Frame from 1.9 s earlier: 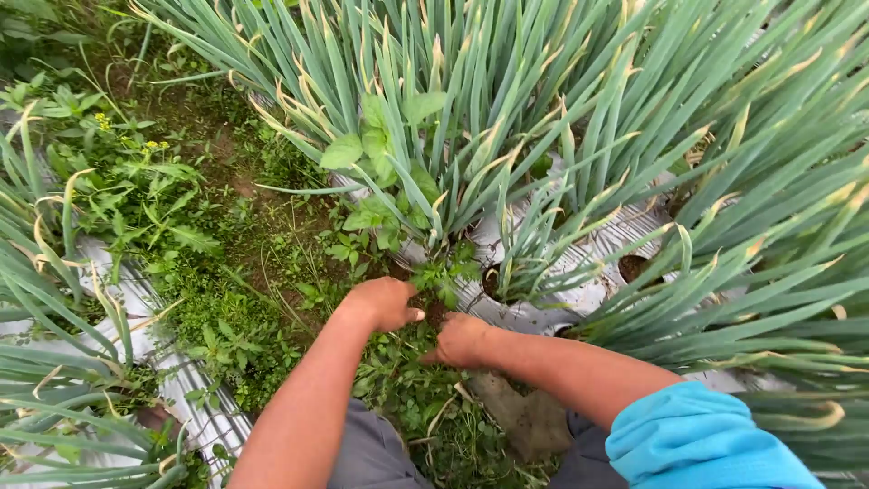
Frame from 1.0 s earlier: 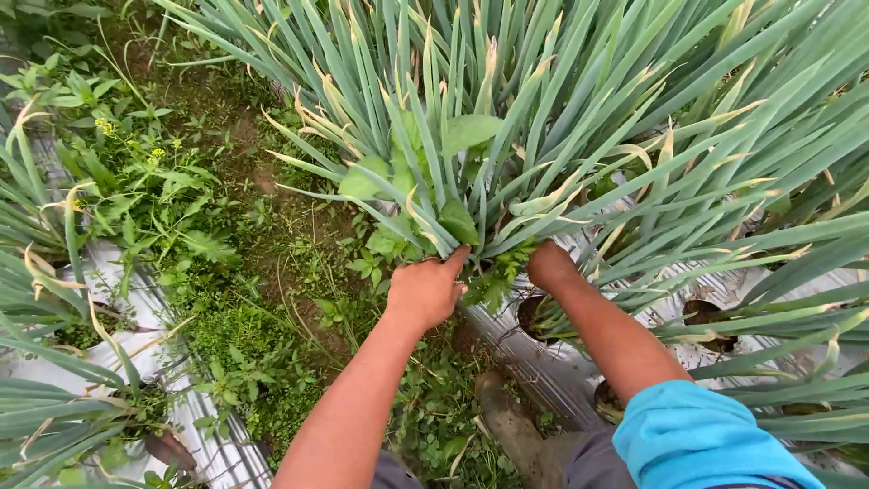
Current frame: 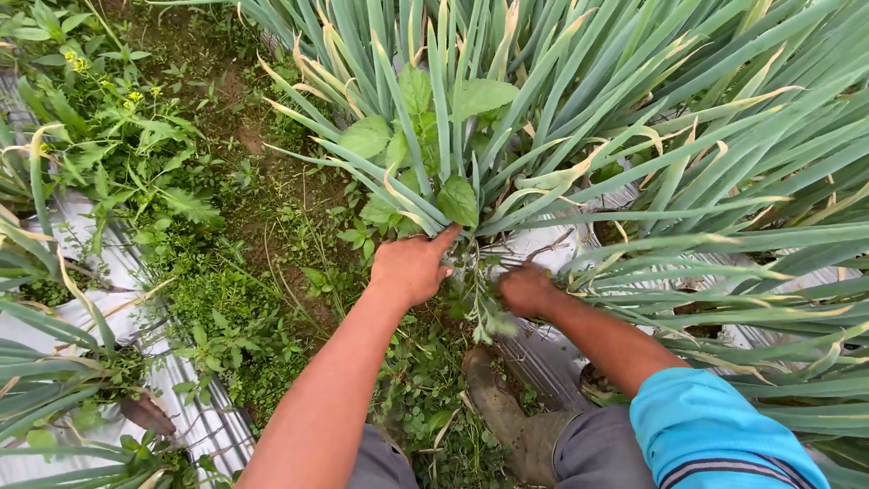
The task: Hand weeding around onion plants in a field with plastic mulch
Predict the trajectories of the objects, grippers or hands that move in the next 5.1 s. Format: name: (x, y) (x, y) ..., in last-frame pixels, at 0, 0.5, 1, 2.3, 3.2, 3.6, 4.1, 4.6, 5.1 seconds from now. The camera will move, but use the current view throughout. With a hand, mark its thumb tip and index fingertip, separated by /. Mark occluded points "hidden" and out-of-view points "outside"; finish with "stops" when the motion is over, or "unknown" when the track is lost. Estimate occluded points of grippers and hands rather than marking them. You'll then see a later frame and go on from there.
left hand: (449, 270)/(456, 233) (447, 266)/(454, 230) (450, 267)/(457, 230) (451, 271)/(461, 230) (453, 273)/(464, 232) (454, 270)/(462, 233) (462, 270)/(470, 231) stops
right hand: (508, 304)/(514, 301) (493, 264)/(474, 259) (495, 255)/(480, 256) (491, 253)/(508, 245) (496, 353)/(479, 347) (482, 263)/(488, 249) (487, 253)/(492, 260) (483, 249)/(489, 255) (497, 291)/(509, 291)

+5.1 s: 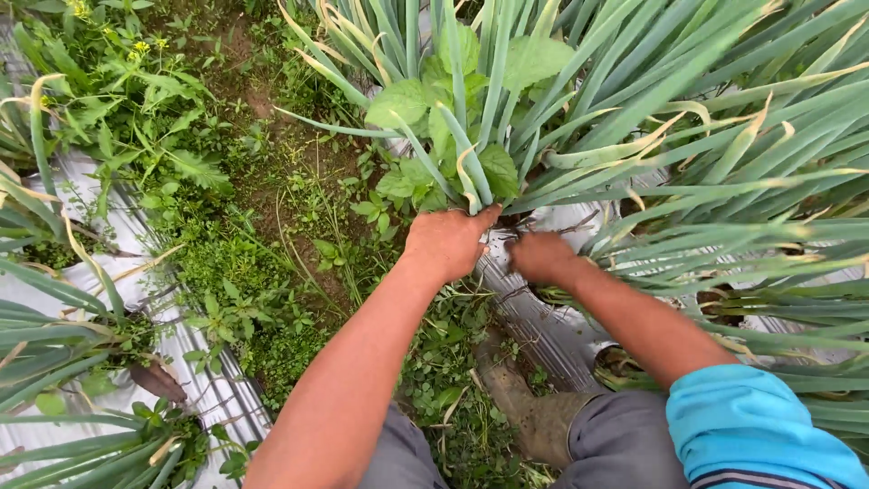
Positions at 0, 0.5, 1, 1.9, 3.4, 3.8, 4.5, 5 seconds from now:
large broadleaf weed: (459, 98) (459, 98) (459, 98) (459, 98) (459, 98) (459, 98) (459, 98) (523, 92)
green onion clump: (502, 139) (516, 129) (579, 125) (579, 134) (585, 135) (589, 135) (585, 134) (592, 137)
left hand: (483, 248)/(498, 211) (462, 232)/(493, 224) (503, 243)/(480, 223) (498, 344)/(490, 343) (482, 235)/(472, 242) (507, 250)/(490, 254) (440, 232)/(436, 231) (465, 213)/(458, 207)
right hand: (513, 271)/(525, 272) (464, 234)/(452, 219) (500, 192)/(486, 180) (503, 197)/(487, 183) (504, 197)/(489, 183) (504, 196)/(492, 182) (504, 197)/(491, 185) (507, 201)/(486, 193)

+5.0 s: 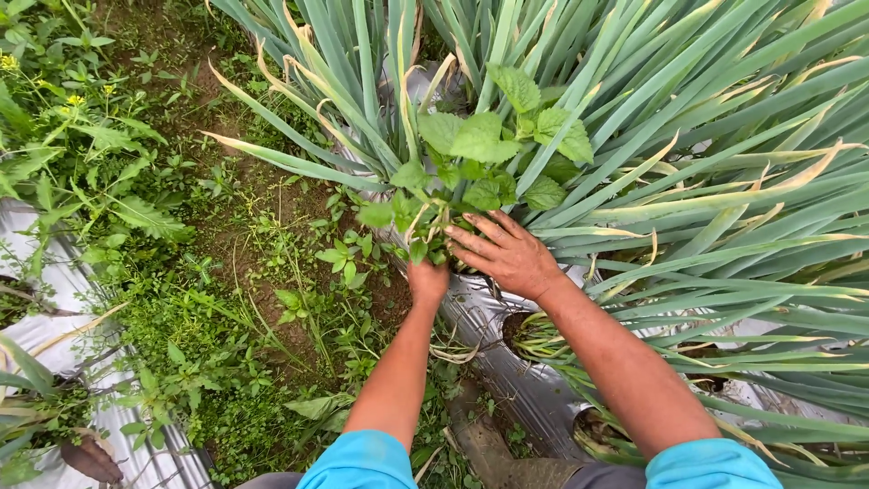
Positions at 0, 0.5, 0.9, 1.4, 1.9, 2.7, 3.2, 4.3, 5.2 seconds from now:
large broadleaf weed: (482, 145) (343, 166) (360, 150) (359, 160) (350, 169) (331, 321) (333, 296) stops
green onion clump: (559, 187) (547, 176) (546, 178) (546, 177) (530, 168) (514, 176) (510, 178) (525, 183) (521, 176)
small round-leaved weed sprig: hidden (478, 212) (478, 212) (478, 212) (478, 212) (478, 212) (433, 296) (410, 300) hidden
left hand: (438, 254)/(431, 247) (428, 251)/(435, 256) (440, 248)/(446, 251) (437, 235)/(453, 247) (418, 269)/(440, 279) (391, 369)/(401, 380) (459, 287)/(429, 284) (421, 289)/(428, 286) (440, 258)/(441, 263)
right hand: (473, 253)/(451, 245) (470, 248)/(467, 246) (472, 249)/(469, 244) (471, 250)/(472, 247) (470, 246)/(475, 245) (457, 264)/(465, 260) (460, 255)/(468, 257) (474, 254)/(479, 259) (467, 255)/(472, 258)

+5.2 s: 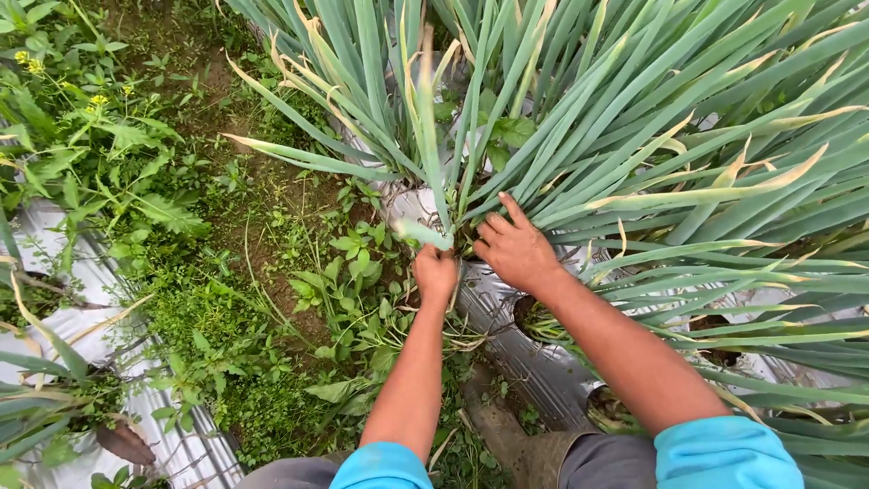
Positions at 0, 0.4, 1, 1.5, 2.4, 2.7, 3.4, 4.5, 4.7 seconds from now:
left hand: (451, 251)/(452, 255) (461, 257)/(463, 257) (470, 239)/(467, 243) (466, 248)/(469, 253) (473, 410)/(462, 434) (483, 420)/(475, 416) (471, 274)/(457, 274) (440, 234)/(434, 220) (436, 229)/(433, 223)
right hand: (478, 246)/(483, 248) (478, 248)/(486, 249) (479, 248)/(487, 249) (483, 247)/(489, 248) (497, 255)/(481, 244) (478, 247)/(485, 248) (476, 251)/(486, 251) (479, 246)/(486, 248) (480, 242)/(487, 245)

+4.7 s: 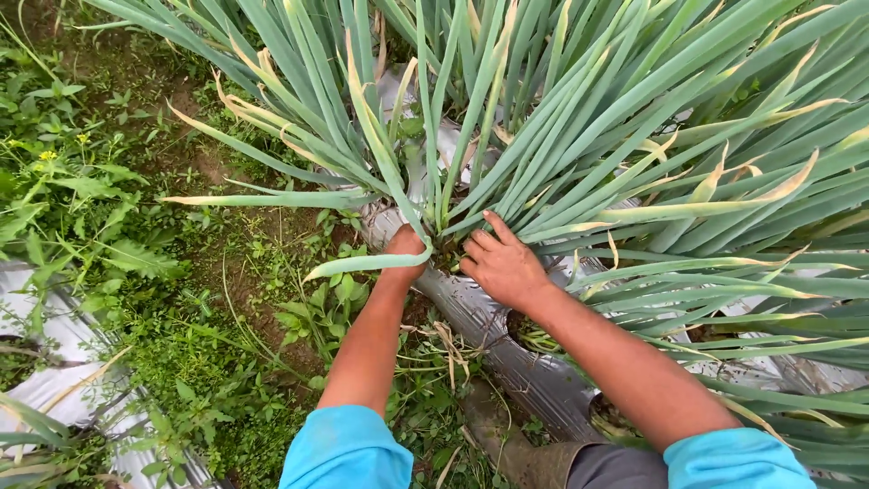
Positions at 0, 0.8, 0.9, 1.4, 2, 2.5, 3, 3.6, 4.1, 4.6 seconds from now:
green onion clump: (509, 179) (504, 188) (502, 189) (504, 194) (510, 187) (512, 182) (505, 182) (494, 189) (487, 215) (487, 215)
left hand: (421, 246)/(418, 240) (371, 286)/(335, 287) (395, 306)/(356, 301) (437, 295)/(432, 303) (461, 258)/(445, 248) (453, 233)/(444, 235) (434, 246)/(437, 247) (452, 299)/(435, 291) (476, 392)/(465, 391) (424, 426)/(427, 413)
right hand: (463, 264)/(471, 266) (460, 267)/(470, 267) (460, 269)/(470, 269) (464, 272)/(470, 276) (465, 273)/(472, 276) (466, 272)/(473, 274) (466, 270)/(472, 271) (464, 271)/(470, 273) (456, 326)/(452, 324) (477, 296)/(472, 291)

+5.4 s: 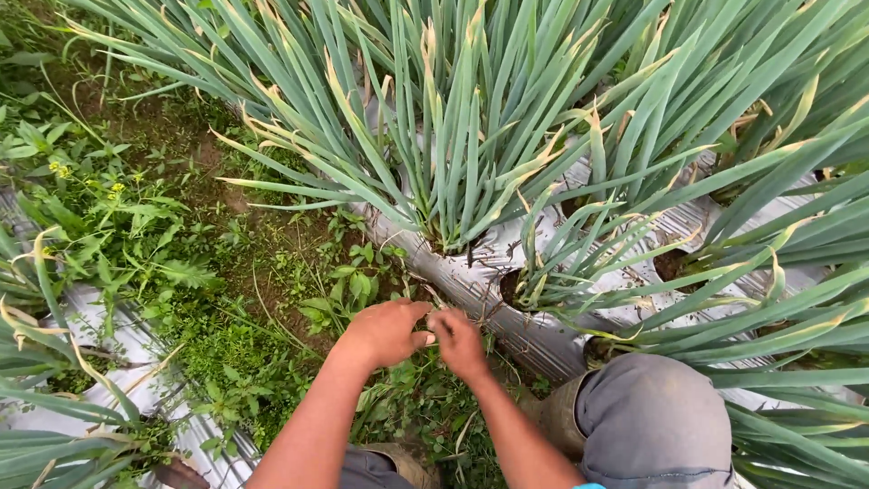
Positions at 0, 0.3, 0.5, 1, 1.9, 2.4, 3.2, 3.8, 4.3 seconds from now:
green onion clump: (455, 181) (455, 181) (455, 181) (455, 181) (455, 181) (399, 190) (386, 188) (390, 186) (398, 187)
left hand: (430, 338)/(431, 307) (435, 334)/(434, 308) (433, 318)/(430, 293) (446, 307)/(443, 284) (467, 298)/(473, 273) (450, 264)/(461, 221) (437, 252)/(428, 213) (440, 258)/(433, 216) (441, 260)/(436, 220)
right hand: (434, 321)/(429, 321) (453, 312)/(457, 316) (469, 273)/(484, 253) (461, 286)/(462, 282) (469, 277)/(487, 252) (434, 265)/(442, 226) (472, 201)/(468, 194) (481, 201)/(483, 199) (513, 164)/(515, 162)

